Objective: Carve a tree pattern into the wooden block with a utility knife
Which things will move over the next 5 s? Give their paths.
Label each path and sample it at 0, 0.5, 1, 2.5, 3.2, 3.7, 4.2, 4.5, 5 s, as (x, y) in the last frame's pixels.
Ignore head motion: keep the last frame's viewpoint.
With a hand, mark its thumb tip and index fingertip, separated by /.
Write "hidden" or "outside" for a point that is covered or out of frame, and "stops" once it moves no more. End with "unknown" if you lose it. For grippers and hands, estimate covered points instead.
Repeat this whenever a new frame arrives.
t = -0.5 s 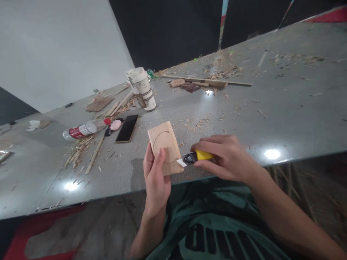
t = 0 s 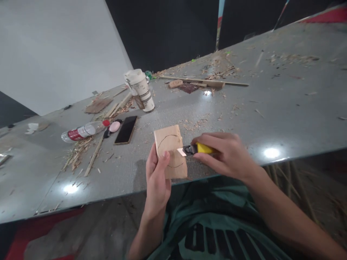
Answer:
yellow and black utility knife: (197, 148) (201, 140) (198, 154) (195, 154) (198, 147) (196, 151) (195, 154) (196, 154) (195, 150)
left hand: (167, 148)/(162, 136) (169, 150)/(168, 137) (168, 150)/(167, 139) (190, 158)/(167, 130) (189, 153)/(173, 133) (184, 156)/(169, 130) (191, 158)/(173, 134) (191, 157)/(173, 136) (188, 154)/(170, 136)
right hand: (192, 154)/(192, 148) (194, 144)/(196, 139) (193, 161)/(192, 151) (193, 159)/(192, 152) (193, 152)/(192, 143) (192, 156)/(192, 148) (193, 159)/(191, 149) (194, 159)/(191, 149) (192, 156)/(192, 146)

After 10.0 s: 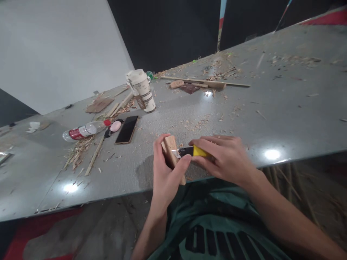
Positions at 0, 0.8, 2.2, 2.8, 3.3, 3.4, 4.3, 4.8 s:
light wooden block: (171, 153) (172, 153) (177, 155) (177, 157) (191, 164) (182, 156) (171, 153) (174, 155)
yellow and black utility knife: (194, 151) (194, 156) (196, 153) (204, 142) (217, 124) (217, 126) (196, 148) (205, 134)
left hand: (187, 155)/(171, 137) (190, 158)/(175, 137) (187, 162)/(179, 135) (186, 162)/(179, 135) (196, 174)/(191, 141) (194, 166)/(183, 137) (179, 159)/(164, 133) (178, 160)/(165, 135)
right hand: (191, 158)/(192, 149) (190, 163)/(191, 153) (192, 160)/(191, 152) (200, 147)/(197, 140) (209, 130)/(210, 130) (210, 130)/(210, 130) (192, 154)/(193, 145) (201, 137)/(202, 131)

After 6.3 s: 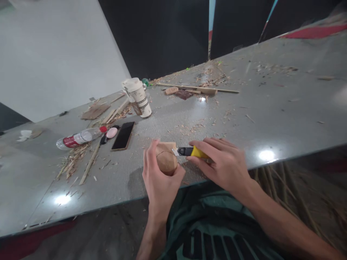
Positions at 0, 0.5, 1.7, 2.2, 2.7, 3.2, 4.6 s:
light wooden block: (166, 158) (169, 157) (163, 158) (161, 158) (162, 161) (164, 162) (165, 131)
yellow and black utility knife: (193, 152) (223, 124) (200, 144) (200, 144) (200, 144) (200, 145) (180, 128)
left hand: (174, 164)/(161, 140) (177, 161)/(165, 138) (150, 146)/(149, 133) (149, 147)/(158, 137) (155, 150)/(165, 142) (156, 151)/(169, 145) (161, 130)/(161, 122)
right hand: (189, 156)/(191, 147) (219, 128)/(220, 133) (200, 148)/(200, 142) (199, 148)/(200, 143) (198, 148)/(201, 144) (198, 148)/(200, 143) (174, 133)/(184, 130)

